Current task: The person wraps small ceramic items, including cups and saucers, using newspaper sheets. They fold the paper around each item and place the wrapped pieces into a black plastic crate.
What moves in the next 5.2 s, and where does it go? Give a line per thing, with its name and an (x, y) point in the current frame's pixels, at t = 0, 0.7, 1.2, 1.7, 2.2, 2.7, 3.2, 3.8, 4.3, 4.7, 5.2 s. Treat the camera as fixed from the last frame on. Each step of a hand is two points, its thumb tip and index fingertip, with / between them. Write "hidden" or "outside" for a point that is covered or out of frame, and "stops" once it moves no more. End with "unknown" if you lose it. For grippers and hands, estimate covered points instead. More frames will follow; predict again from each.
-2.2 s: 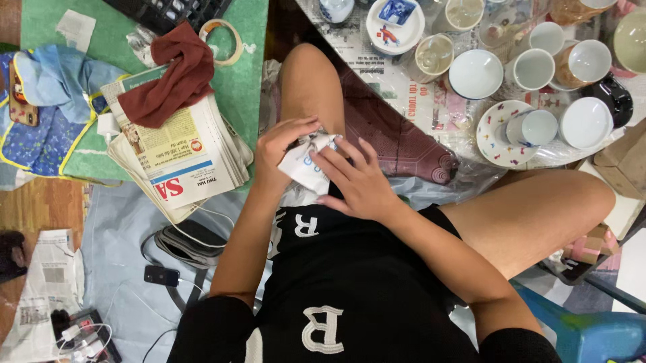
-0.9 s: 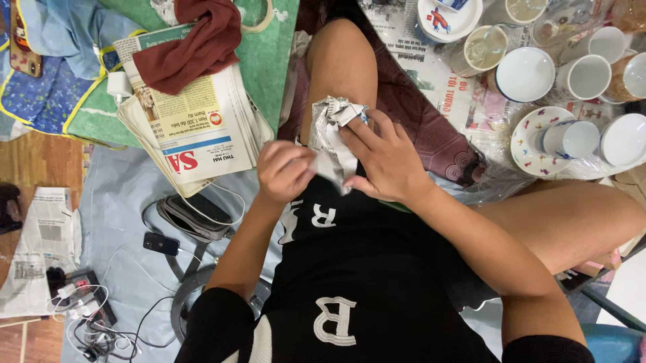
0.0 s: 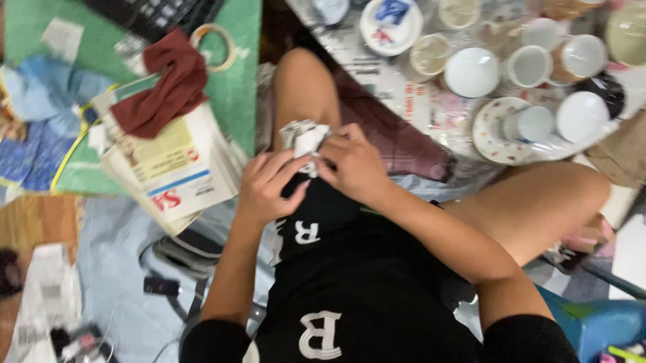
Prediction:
newspaper-wrapped ceramic piece: (304, 142) (292, 144) (296, 143) (303, 141) (462, 83) outside outside outside stops
left hand: (302, 182)/(306, 158) (305, 175)/(297, 162) (310, 175)/(303, 163) (310, 176)/(307, 159) (471, 149)/(495, 138) (490, 124)/(528, 113) (493, 108)/(533, 87) (493, 101)/(525, 82) (413, 86)/(432, 67) (227, 23)/(219, 2) outside
right hand: (318, 162)/(320, 154) (323, 174)/(309, 154) (320, 181)/(304, 161) (328, 171)/(323, 159) (483, 116)/(501, 98) outside outside outside (475, 68)/(441, 46) (326, 141)/(310, 79) (252, 180)/(234, 138)

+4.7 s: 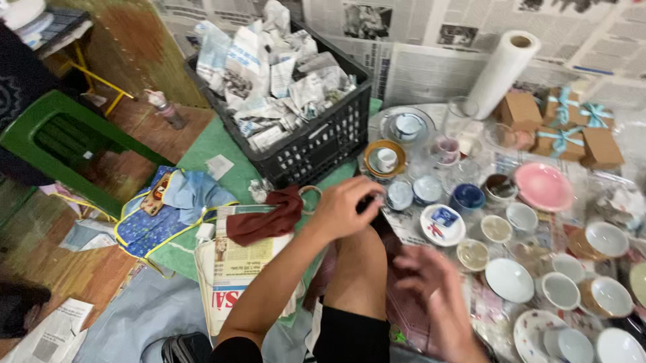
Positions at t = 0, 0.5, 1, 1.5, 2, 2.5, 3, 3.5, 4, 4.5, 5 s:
newspaper sheet with blue headline: (258, 113) (250, 103) (265, 112) (379, 222) (471, 313) (480, 308) (483, 312) (483, 304) (495, 302) (516, 329) (425, 321)
left hand: (378, 203)/(379, 193) (270, 131)/(264, 128) (262, 116)/(255, 116) (353, 200)/(358, 198) (449, 287)/(451, 272) (471, 317)/(468, 293) (465, 312)/(473, 298) (448, 289)/(452, 287) (459, 295)/(463, 291) (453, 289)/(453, 283) (389, 259)/(380, 237)
right hand: (429, 295)/(421, 250) (354, 302)/(346, 266) (355, 297)/(348, 269) (402, 300)/(410, 270) (464, 320)/(463, 319) (462, 322)/(471, 320) (454, 321)/(480, 330) (495, 314)/(505, 314) (481, 319)/(504, 314) (567, 325)/(575, 327) (477, 308)/(482, 305)

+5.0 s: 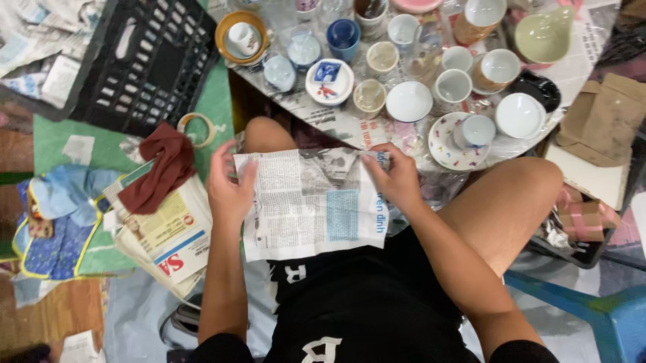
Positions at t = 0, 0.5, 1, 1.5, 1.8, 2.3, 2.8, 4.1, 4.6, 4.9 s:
newspaper sheet with blue headline: (314, 202) (293, 195) (296, 192) (293, 191) (286, 193) (284, 221) (279, 225) (290, 211) (274, 223) (278, 224)
small white saucer: (409, 101) (409, 101) (414, 100) (413, 104) (363, 135) (291, 190) (287, 200) hidden hidden hidden
left hand: (254, 164)/(236, 147) (328, 210)/(313, 176) (326, 203)/(315, 176) (322, 203)/(315, 184) (320, 218)/(314, 203) (261, 226)/(254, 214) (224, 211)/(223, 207) (295, 232)/(280, 209) (268, 192)/(252, 170) (274, 190)/(271, 179)
right hand: (366, 159)/(372, 154) (390, 137)/(400, 120) (410, 117)/(412, 113) (411, 126)/(414, 124) (372, 156)/(374, 145) (304, 191)/(297, 183) (301, 197)/(291, 192) (306, 210)/(295, 199) (289, 249)/(277, 211) (290, 250)/(277, 210)

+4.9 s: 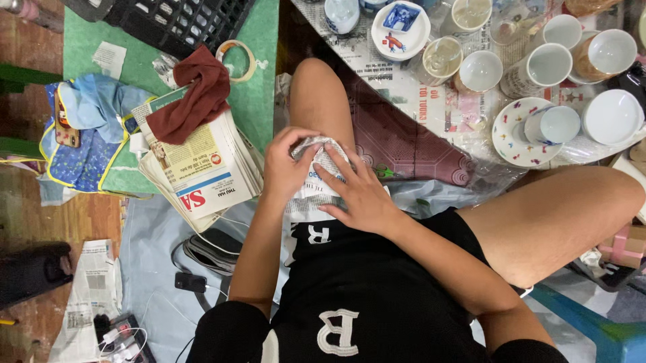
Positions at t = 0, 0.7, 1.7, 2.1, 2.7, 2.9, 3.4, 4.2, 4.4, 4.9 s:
newspaper sheet with blue headline: (314, 182) (330, 184) (321, 175) (322, 173) (309, 182) (305, 185) (327, 168) (323, 162) (322, 161) (327, 156)
left hand: (316, 145)/(315, 133) (319, 163)/(312, 137) (322, 165)/(315, 137) (319, 164)/(316, 137) (297, 185)/(289, 176) (286, 194)/(292, 196) (318, 184)/(325, 171) (326, 191)/(325, 178) (326, 179)/(322, 172) (320, 184)/(325, 162)
right hand: (321, 210)/(315, 167) (356, 173)/(359, 151) (350, 188)/(343, 150) (329, 205)/(320, 165) (321, 202)/(316, 157) (320, 201)/(316, 157) (330, 193)/(319, 161) (343, 184)/(340, 173) (337, 171)/(336, 160) (343, 173)/(329, 162)

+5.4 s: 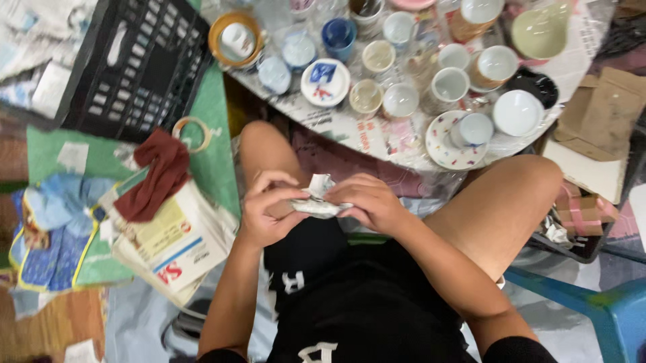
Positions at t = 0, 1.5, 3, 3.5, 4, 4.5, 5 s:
newspaper sheet with blue headline: (319, 202) outside outside outside outside outside hidden
newspaper sheet with black headline: (50, 89) hidden (5, 102) outside (326, 173) (358, 146) (370, 158)
left hand: (310, 213)/(306, 196) (440, 112)/(461, 75) (38, 111)/(15, 103) outside (309, 140)/(304, 138) (335, 128)/(336, 131) (353, 152)/(349, 130)
right hand: (338, 216)/(336, 200) outside (239, 224)/(218, 181) (257, 218)/(239, 183) (340, 192)/(334, 149) (366, 164)/(369, 159) (366, 166)/(380, 170)

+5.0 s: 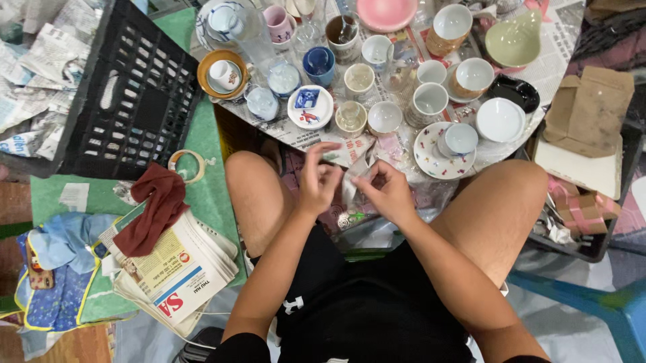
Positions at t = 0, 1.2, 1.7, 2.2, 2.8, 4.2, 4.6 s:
newspaper sheet with black headline: (355, 173) (368, 167) (331, 166) (286, 230) (273, 224) (254, 236) (284, 238)
small white cup: (385, 118) (385, 118) (385, 118) (385, 118) (385, 118) (270, 217) (275, 222)
left hand: (340, 169)/(334, 148) (351, 184)/(350, 161) (284, 145)/(290, 143) (218, 230)/(194, 234) (307, 220)/(294, 194) (329, 255)/(311, 236) (237, 245)/(203, 235)
right hand: (355, 181)/(368, 183) (402, 152)/(401, 137) (384, 169)/(388, 163) (326, 199)/(328, 191) (373, 152)/(372, 144) (291, 243)/(272, 235) (300, 238)/(278, 238)

